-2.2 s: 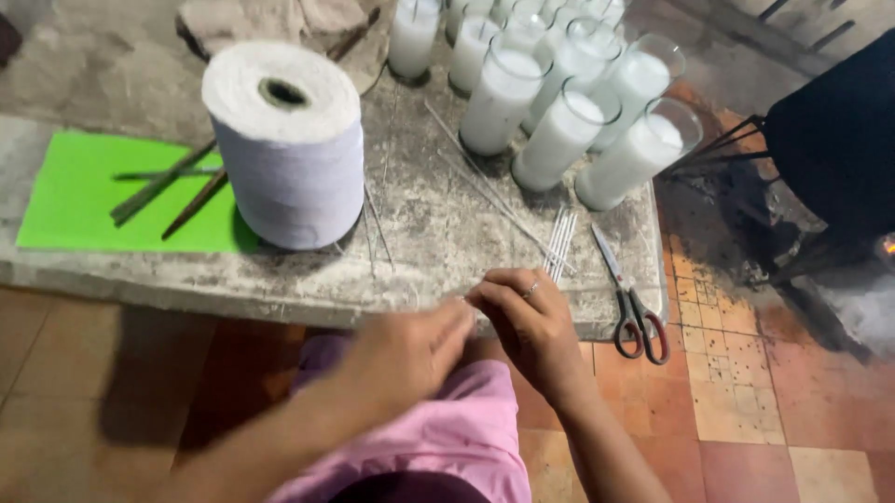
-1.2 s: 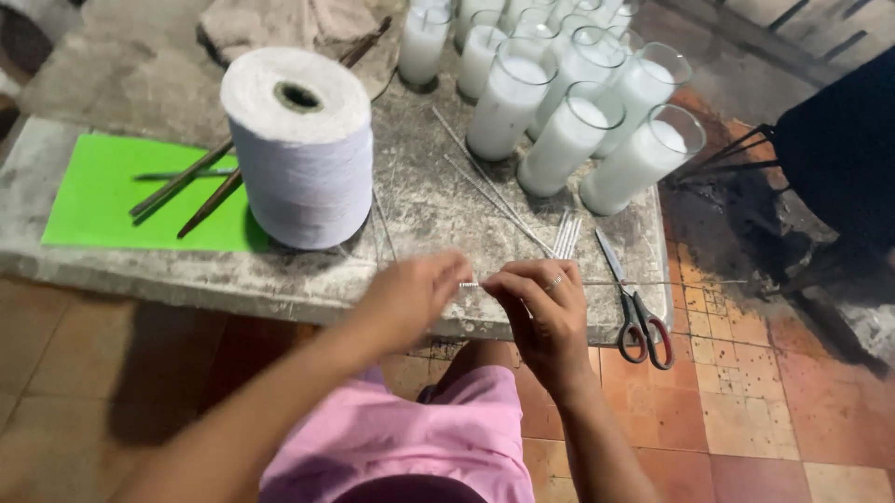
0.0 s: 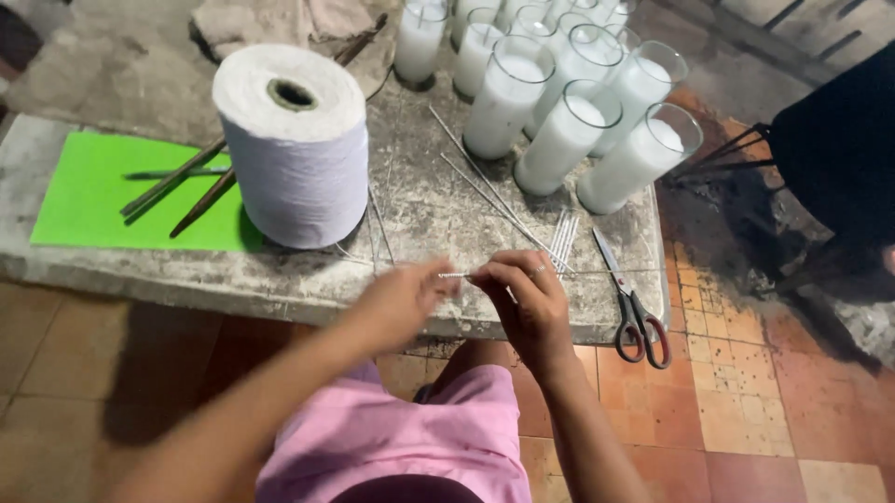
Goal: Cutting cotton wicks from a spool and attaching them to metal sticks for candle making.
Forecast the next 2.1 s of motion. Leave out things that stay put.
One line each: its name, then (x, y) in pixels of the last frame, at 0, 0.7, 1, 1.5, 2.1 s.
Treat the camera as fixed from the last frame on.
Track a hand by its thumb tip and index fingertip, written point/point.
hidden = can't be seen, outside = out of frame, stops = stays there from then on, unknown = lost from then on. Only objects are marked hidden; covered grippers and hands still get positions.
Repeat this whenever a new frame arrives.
long thin metal stick: (580, 272) (583, 276) (584, 276) (584, 281) (564, 313)
white cotton wick thread: (453, 275) (451, 281) (470, 274) (464, 290) (389, 297)
left hand: (465, 298)/(469, 294) (451, 264)/(462, 280) (466, 301)/(473, 306) (459, 276)/(471, 285) (452, 384)/(464, 377)
right hand: (475, 274)/(476, 275) (467, 281)/(464, 285) (474, 282)/(470, 285) (478, 295)/(473, 299) (477, 373)/(459, 368)

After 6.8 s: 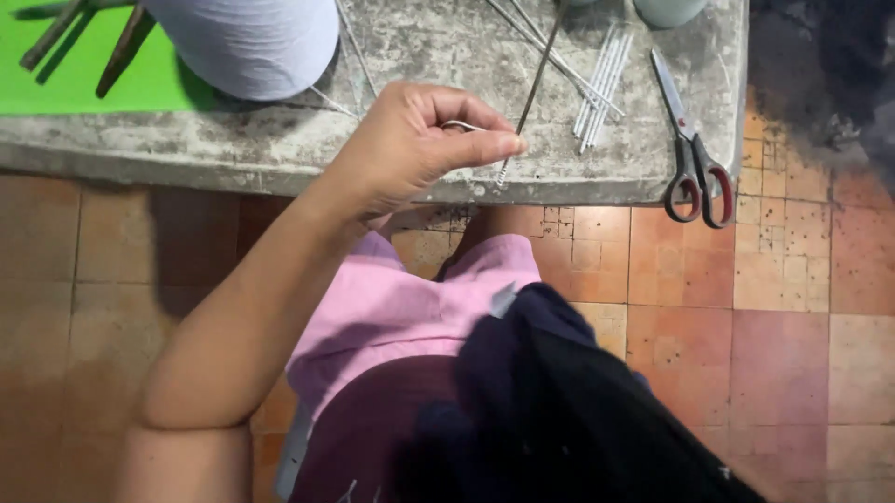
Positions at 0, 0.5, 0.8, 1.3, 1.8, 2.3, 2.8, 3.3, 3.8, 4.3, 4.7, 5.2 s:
long thin metal stick: (540, 70) (500, 8) outside outside (625, 127) (617, 115) (642, 126) (622, 125) (622, 123) (669, 102) (648, 98) (593, 88)
white cotton wick thread: (461, 127) (425, 105) (407, 82) (453, 163) (450, 127) (464, 141) (470, 148) (344, 126) (472, 135) (462, 114) (471, 124) (421, 122)
left hand: (520, 153)/(515, 148) (480, 126)/(481, 119) (467, 86)/(467, 80) (474, 187)/(472, 184) (451, 158)/(465, 184) (461, 166)/(475, 177) (488, 190)/(497, 185) (480, 166)/(497, 175) (473, 104)/(495, 92) (461, 102)/(456, 123) (462, 104)/(467, 104) (443, 145)/(464, 155)

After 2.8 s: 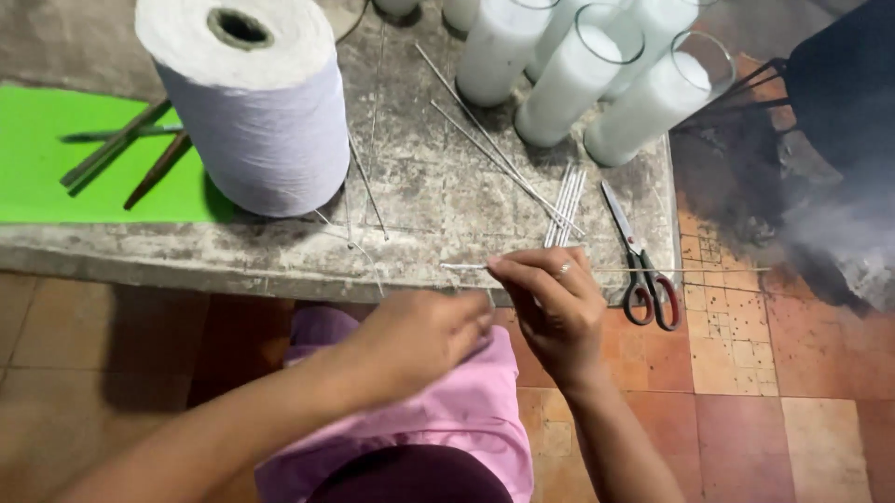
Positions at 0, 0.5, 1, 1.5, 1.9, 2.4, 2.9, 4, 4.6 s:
long thin metal stick: (606, 268) (590, 263) (590, 264) (623, 254) (608, 253) (568, 241) (556, 246) (572, 279) (467, 376)
white cotton wick thread: (468, 271) (366, 254) (470, 260) (462, 245) (468, 251) (430, 252) (427, 257) (409, 322) (403, 481)
left hand: (485, 308)/(490, 300) (481, 291)/(490, 293) (473, 239)/(487, 225) (463, 237)/(457, 250) (461, 236)/(465, 234) (449, 272)/(464, 277) (445, 292)/(456, 284) (358, 326)/(366, 325) (321, 248)/(323, 221)
right hand: (501, 264)/(493, 270) (484, 270)/(476, 274) (480, 272)/(475, 279) (504, 271)/(485, 264) (506, 276)/(493, 262) (468, 251)/(464, 253) (461, 255)/(453, 254) (506, 322)/(488, 315) (431, 460)/(403, 451)

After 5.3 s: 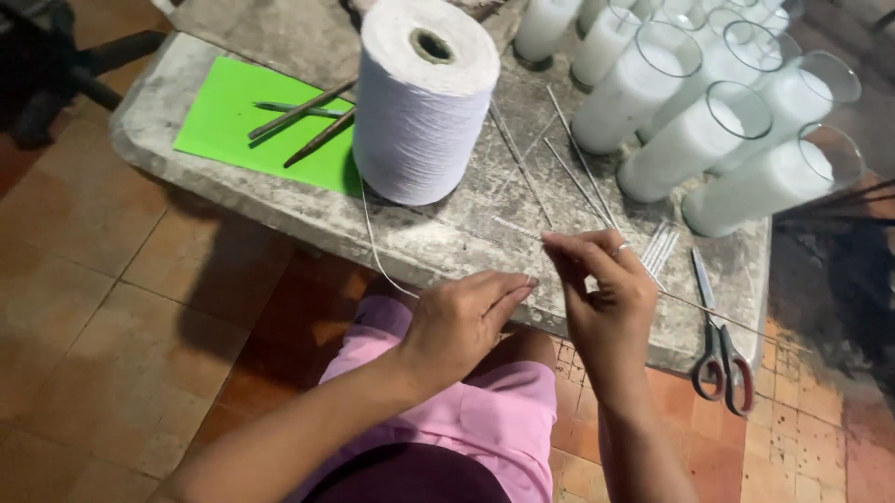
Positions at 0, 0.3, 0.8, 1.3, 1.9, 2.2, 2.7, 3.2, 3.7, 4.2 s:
long thin metal stick: (654, 288) (655, 288) (659, 281) (665, 272) (659, 286) (644, 292) (637, 280) (629, 286) (630, 289) (616, 284)
white cotton wick thread: (408, 291) (515, 241) (525, 240) (523, 273) (406, 220) (508, 273) (512, 257) (387, 220) stops
left hand: (527, 290)/(535, 285) (529, 276)/(521, 239) (528, 273)/(536, 272) (544, 252)/(524, 251) (531, 287)/(544, 281) (518, 306)/(524, 315) (527, 295)/(533, 304) (519, 278)/(532, 284) (528, 275)/(534, 284) (509, 271)/(521, 272)
right hand: (551, 245)/(543, 239) (549, 247)/(538, 242) (548, 241)/(539, 241) (535, 281)/(528, 291) (542, 270)/(533, 279) (543, 276)/(539, 277) (554, 258)/(545, 262) (533, 263)/(524, 268) (536, 278)/(530, 284) (527, 274)/(518, 280)

